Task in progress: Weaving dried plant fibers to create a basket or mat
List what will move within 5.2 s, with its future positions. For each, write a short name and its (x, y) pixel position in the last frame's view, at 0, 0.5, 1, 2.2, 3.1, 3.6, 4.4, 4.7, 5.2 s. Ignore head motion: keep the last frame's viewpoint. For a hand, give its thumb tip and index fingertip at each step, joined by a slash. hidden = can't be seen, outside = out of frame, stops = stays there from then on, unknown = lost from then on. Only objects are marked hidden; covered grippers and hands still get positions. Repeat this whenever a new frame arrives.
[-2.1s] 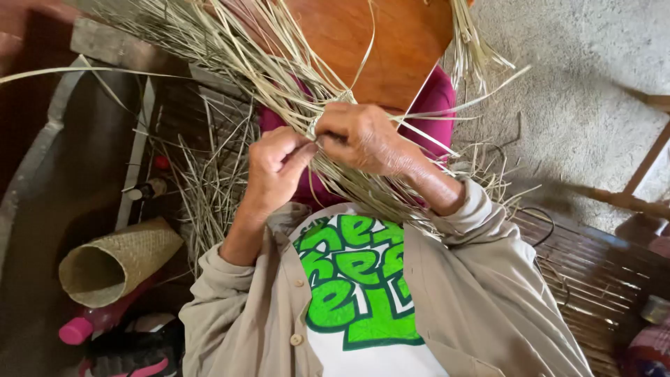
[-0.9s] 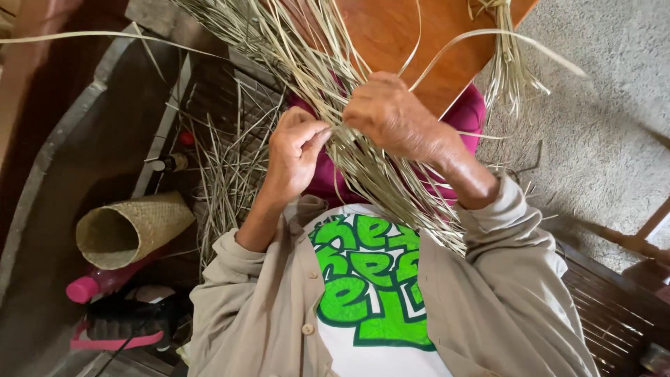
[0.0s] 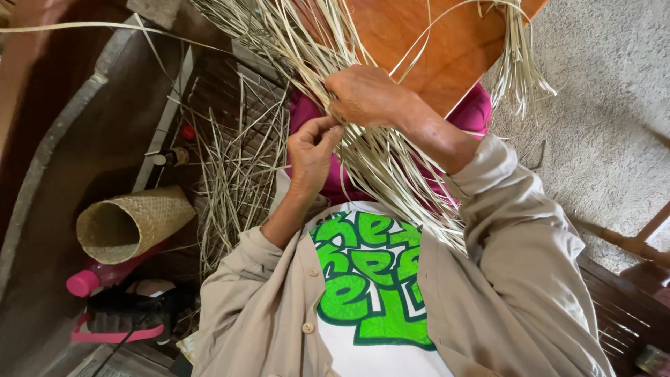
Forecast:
partly woven piece with long loose fibers: (354, 126) (355, 121) (360, 108) (359, 128) (344, 127) (342, 131) (343, 134) (346, 134) (340, 130)
single long dried fiber strip: (429, 27) (420, 28) (397, 23) (420, 59) (425, 47) (412, 41) (415, 40) (408, 33) (409, 33)
left hand: (340, 129)/(339, 122) (337, 123)/(334, 118) (334, 117)/(329, 112) (334, 137)/(332, 126) (331, 128)/(328, 126) (326, 127)/(326, 130) (331, 125)/(329, 118) (330, 132)/(331, 126) (327, 126)/(327, 123)
right hand: (334, 104)/(340, 110) (314, 115)/(319, 114) (385, 101)/(396, 91) (372, 145)/(375, 158) (346, 126)/(335, 121) (323, 119)/(327, 119) (307, 119)/(307, 122) (325, 118)/(324, 118) (324, 114)/(323, 115)

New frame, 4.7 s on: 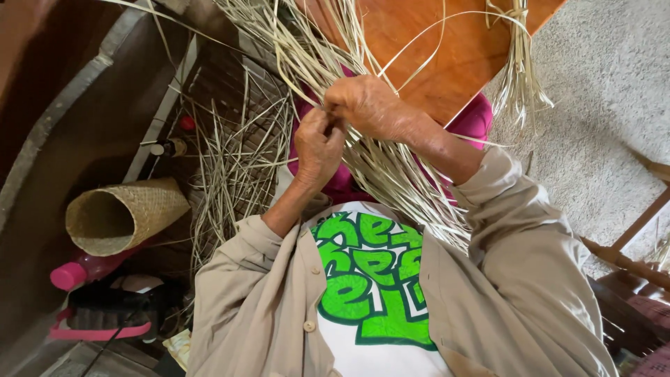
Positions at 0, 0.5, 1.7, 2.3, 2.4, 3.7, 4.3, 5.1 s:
partly woven piece with long loose fibers: (354, 130) (348, 126) (361, 131) (358, 131) (358, 130) (364, 130) (364, 121) (365, 113)
single long dried fiber strip: (421, 34) (422, 34) (428, 33) (432, 42) (432, 46) (434, 43) (428, 24) (390, 11)
left hand: (337, 127)/(338, 121) (334, 121)/(335, 118) (350, 126)/(344, 124) (343, 119)/(346, 123) (349, 122)/(350, 123) (353, 121)/(352, 121) (352, 111)/(353, 112) (350, 102)/(339, 120)
right hand: (334, 113)/(333, 112) (335, 108)/(334, 109) (345, 111)/(348, 110) (352, 125)/(360, 123) (353, 128)/(359, 125) (365, 117)/(350, 119) (346, 93)/(350, 101) (340, 92)/(342, 92)

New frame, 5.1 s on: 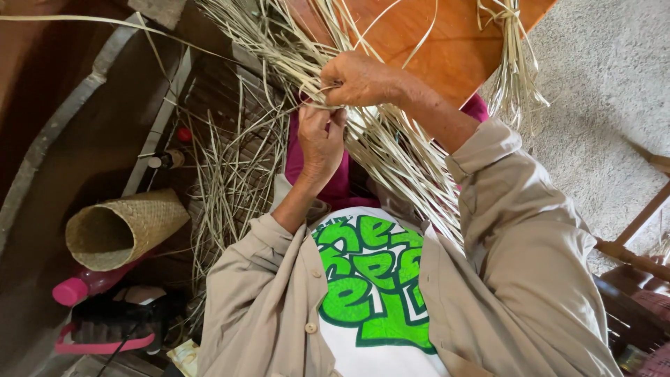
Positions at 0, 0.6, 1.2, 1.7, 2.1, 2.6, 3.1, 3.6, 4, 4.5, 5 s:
partly woven piece with long loose fibers: (358, 120) (359, 131) (360, 137) (364, 123) (361, 119) (362, 116) (364, 113) (362, 116) (380, 107) (380, 114) (373, 113)
single long dried fiber strip: (379, 19) (379, 22) (422, 33) (426, 35) (427, 30) (426, 33) (437, 33) hidden hidden hidden hidden
left hand: (343, 110)/(333, 128) (348, 112)/(346, 118) (345, 112)/(346, 111) (353, 109)/(352, 118) (351, 106)/(350, 112) (353, 108)/(351, 114) (352, 100)/(349, 113) (356, 101)/(353, 110) (356, 109)/(350, 117) (358, 107)/(350, 111) (216, 22)/(221, 42)
right hand: (332, 100)/(335, 101) (352, 126)/(355, 121) (337, 138)/(343, 142) (373, 115)/(373, 118) (368, 113)/(370, 110) (365, 117)/(369, 116) (361, 77)/(375, 89) (377, 121)/(386, 122) (361, 134)/(379, 75) (394, 146)/(406, 110) (396, 147)/(393, 141)

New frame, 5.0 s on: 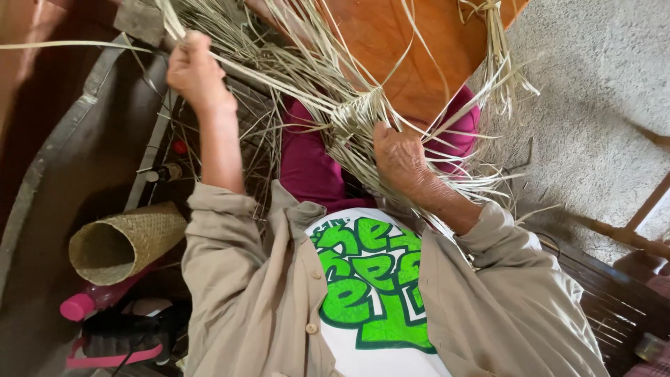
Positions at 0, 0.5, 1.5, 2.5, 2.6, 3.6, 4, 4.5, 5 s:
tied bundle of dried fiber strips: (496, 40) (496, 40) (522, 55) (420, 71) (421, 68) (418, 78) (415, 76) (413, 78) (408, 82)
left hand: (200, 35)/(206, 54) (330, 112)/(321, 111) (310, 121)/(314, 135) (407, 165)/(403, 151) (394, 157)/(384, 153) (356, 140)/(357, 138) (393, 156)/(370, 155) (369, 143)/(370, 143) (365, 141)/(363, 136)
right hand: (388, 145)/(384, 140) (349, 154)/(366, 132) (492, 19)/(504, 18) (404, 58)/(407, 64) (403, 59)/(408, 65) (398, 78)/(399, 71) (395, 76)/(399, 70) (402, 83)/(401, 76) (398, 87)/(397, 80)

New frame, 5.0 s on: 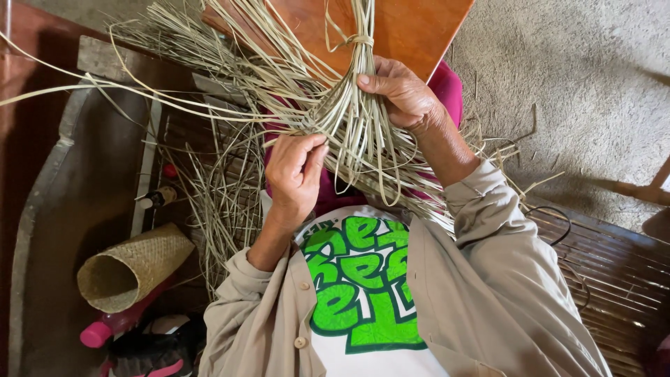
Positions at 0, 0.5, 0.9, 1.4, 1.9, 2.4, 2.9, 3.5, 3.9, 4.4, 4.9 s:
tied bundle of dried fiber strips: (359, 78) (362, 86) (409, 50) (433, 35) (459, 20) stops
single long dried fiber strip: hidden (328, 144) (283, 100) (247, 77) (313, 72) (304, 67) (307, 152) (177, 133) (367, 45) (367, 63) (361, 63)
left hand: (327, 144)/(323, 139) (318, 142)/(318, 146) (199, 159)/(195, 157) (229, 144)/(228, 146) (295, 146)/(294, 146) (290, 143)/(290, 143) (296, 159)/(295, 164) (160, 153)/(157, 152) (183, 141)/(168, 135) (329, 159)/(328, 152) (296, 148)/(294, 154)
right hand: (357, 82)/(356, 74) (355, 72)/(345, 77) (391, 36)/(396, 39) (414, 10)/(408, 6) (309, 130)/(299, 126) (312, 135)/(311, 135) (333, 146)/(323, 141) (373, 110)/(377, 110) (332, 140)/(342, 141) (335, 151)/(338, 155) (341, 163)/(339, 168)

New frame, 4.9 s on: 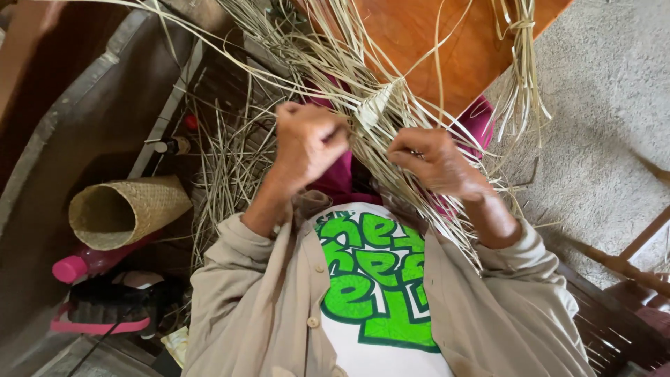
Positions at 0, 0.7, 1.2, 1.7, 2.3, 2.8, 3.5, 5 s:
single long dried fiber strip: (438, 68) (466, 76) (441, 74) (353, 123) (394, 60) (411, 58) (417, 57) (418, 59)
left hand: (342, 133)/(339, 138) (212, 82)/(203, 80) (381, 149)/(372, 142) (319, 151)/(322, 163) (351, 117)/(342, 118) (357, 115)/(349, 115) (357, 117)/(352, 114) (360, 108)/(349, 106)
right hand: (389, 157)/(388, 161) (446, 156)/(443, 159) (382, 146)/(381, 143) (435, 69)/(430, 80) (385, 117)/(380, 116) (374, 117)/(373, 125) (367, 118)/(369, 117) (421, 177)/(421, 174)

